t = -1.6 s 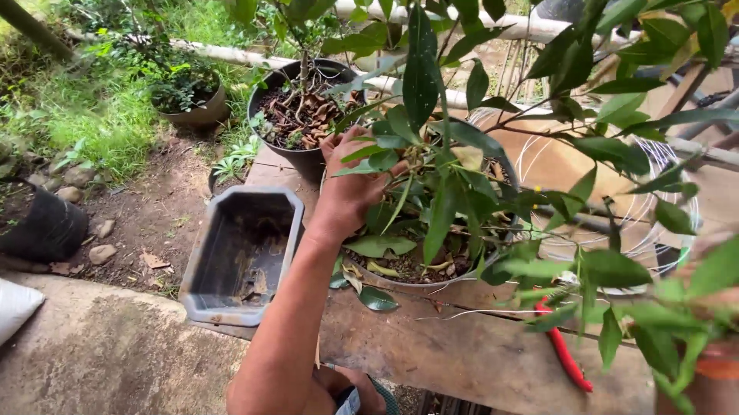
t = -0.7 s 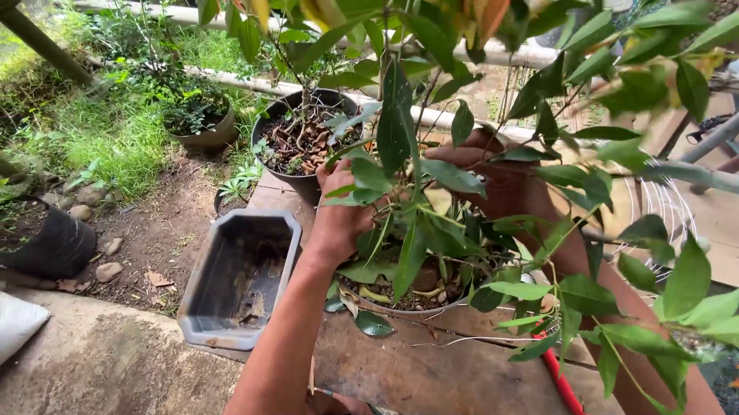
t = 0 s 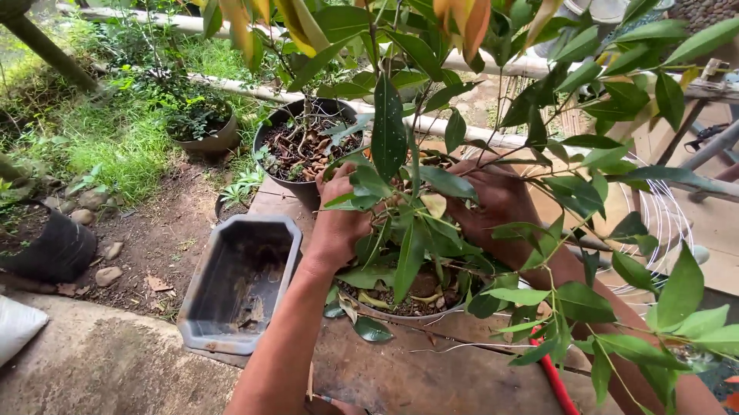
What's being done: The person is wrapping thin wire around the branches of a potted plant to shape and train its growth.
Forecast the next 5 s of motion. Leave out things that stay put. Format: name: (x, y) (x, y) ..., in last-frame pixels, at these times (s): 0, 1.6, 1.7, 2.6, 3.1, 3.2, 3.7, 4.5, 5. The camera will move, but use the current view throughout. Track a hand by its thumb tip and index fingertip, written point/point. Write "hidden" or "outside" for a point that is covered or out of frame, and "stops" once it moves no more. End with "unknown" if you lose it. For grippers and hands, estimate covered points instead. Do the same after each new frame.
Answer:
thin silver training wire: (453, 179) (567, 160) (564, 159) (538, 101) (524, 98) (517, 100) (446, 125) (455, 184) (459, 189)
left hand: (387, 206)/(384, 196) (406, 197)/(397, 182) (406, 196)/(400, 182) (400, 203)/(400, 184) (393, 203)/(395, 185) (396, 203)/(396, 184) (402, 207)/(400, 185) (389, 204)/(391, 188) (399, 206)/(391, 192)
right hand: (439, 186)/(439, 191) (494, 218)/(472, 192) (472, 206)/(471, 199) (448, 183)/(445, 159) (460, 177)/(444, 160) (449, 180)/(441, 169) (447, 181)/(445, 176) (460, 176)/(452, 175) (452, 190)/(459, 190)

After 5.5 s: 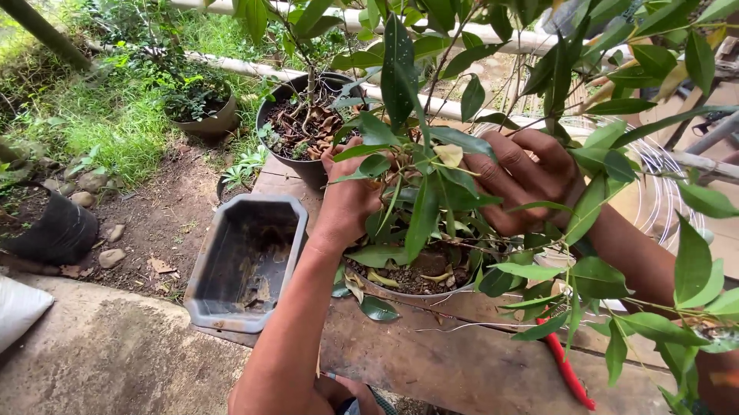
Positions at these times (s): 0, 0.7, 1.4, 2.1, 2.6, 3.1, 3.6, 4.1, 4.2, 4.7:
thin silver training wire: (464, 169) (454, 164) (453, 138) (439, 128) (458, 124) (458, 143) (488, 165) (463, 137) (449, 124) (441, 114)
left hand: (392, 181)/(388, 172) (413, 177)/(402, 169) (407, 188)/(409, 163) (404, 182)/(406, 162) (403, 185)/(407, 168) (398, 189)/(400, 168) (415, 177)/(409, 167) (410, 179)/(409, 162) (400, 192)/(412, 159) (396, 194)/(411, 159)
right hand: (469, 171)/(474, 167) (478, 145)/(455, 178) (477, 143)/(441, 128) (460, 145)/(442, 130) (471, 142)/(473, 155) (463, 133)/(473, 120) (485, 156)/(488, 155) (486, 135)/(487, 133) (505, 137)/(497, 141) (503, 129)/(514, 140)

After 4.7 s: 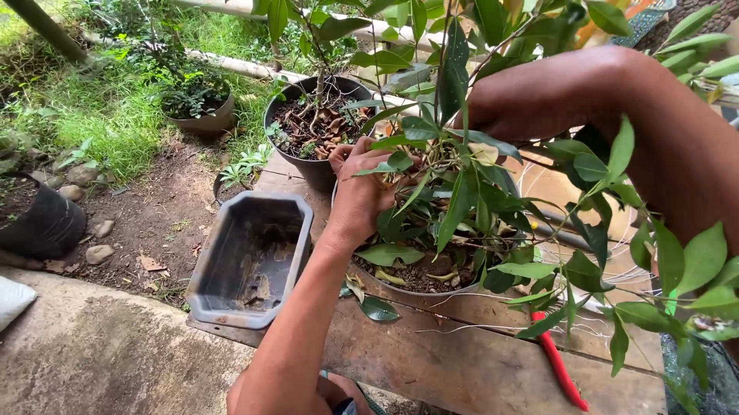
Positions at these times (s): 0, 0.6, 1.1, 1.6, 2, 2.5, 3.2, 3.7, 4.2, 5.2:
thin silver training wire: (450, 121) (524, 196) (491, 165) (474, 143) (461, 132) (470, 141) (475, 161) (470, 145) (479, 148) (482, 161)
left hand: (401, 196)/(418, 163) (416, 186)/(416, 161) (410, 188)/(416, 162) (418, 183)/(412, 172) (409, 181)/(401, 171) (424, 182)/(409, 176) (418, 182)/(408, 170) (419, 185)/(414, 170) (420, 182)/(411, 165) (425, 180)/(416, 168)
right hand: (508, 138)/(517, 149) (607, 236)/(596, 222) (509, 173)/(490, 154) (492, 146)/(481, 123) (474, 125)/(466, 105) (479, 136)/(468, 125) (482, 167)/(485, 139) (469, 156)/(475, 143) (482, 149)/(482, 141) (482, 174)/(484, 156)

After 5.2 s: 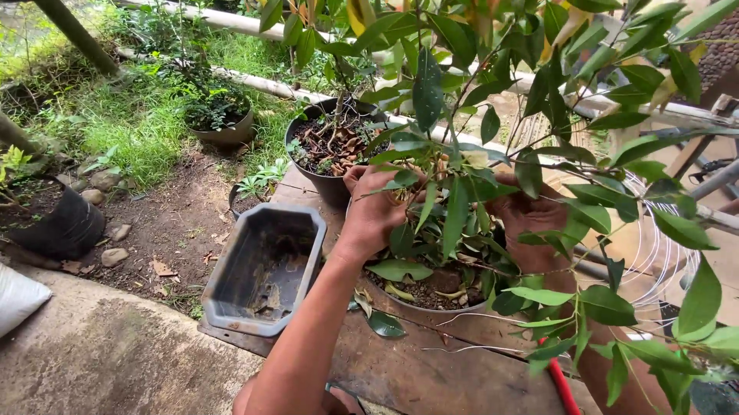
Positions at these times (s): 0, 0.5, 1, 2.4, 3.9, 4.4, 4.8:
left hand: (435, 201)/(426, 189) (429, 199)/(414, 195) (430, 205)/(420, 184) (417, 206)/(400, 184) (433, 202)/(424, 188) (433, 202)/(422, 188) (422, 207)/(422, 186)
right hand: (490, 197)/(493, 180) (505, 198)/(484, 193) (512, 202)/(499, 171) (500, 184)/(493, 160) (527, 154)/(499, 157) (487, 151)/(504, 167) (511, 160)/(499, 166)

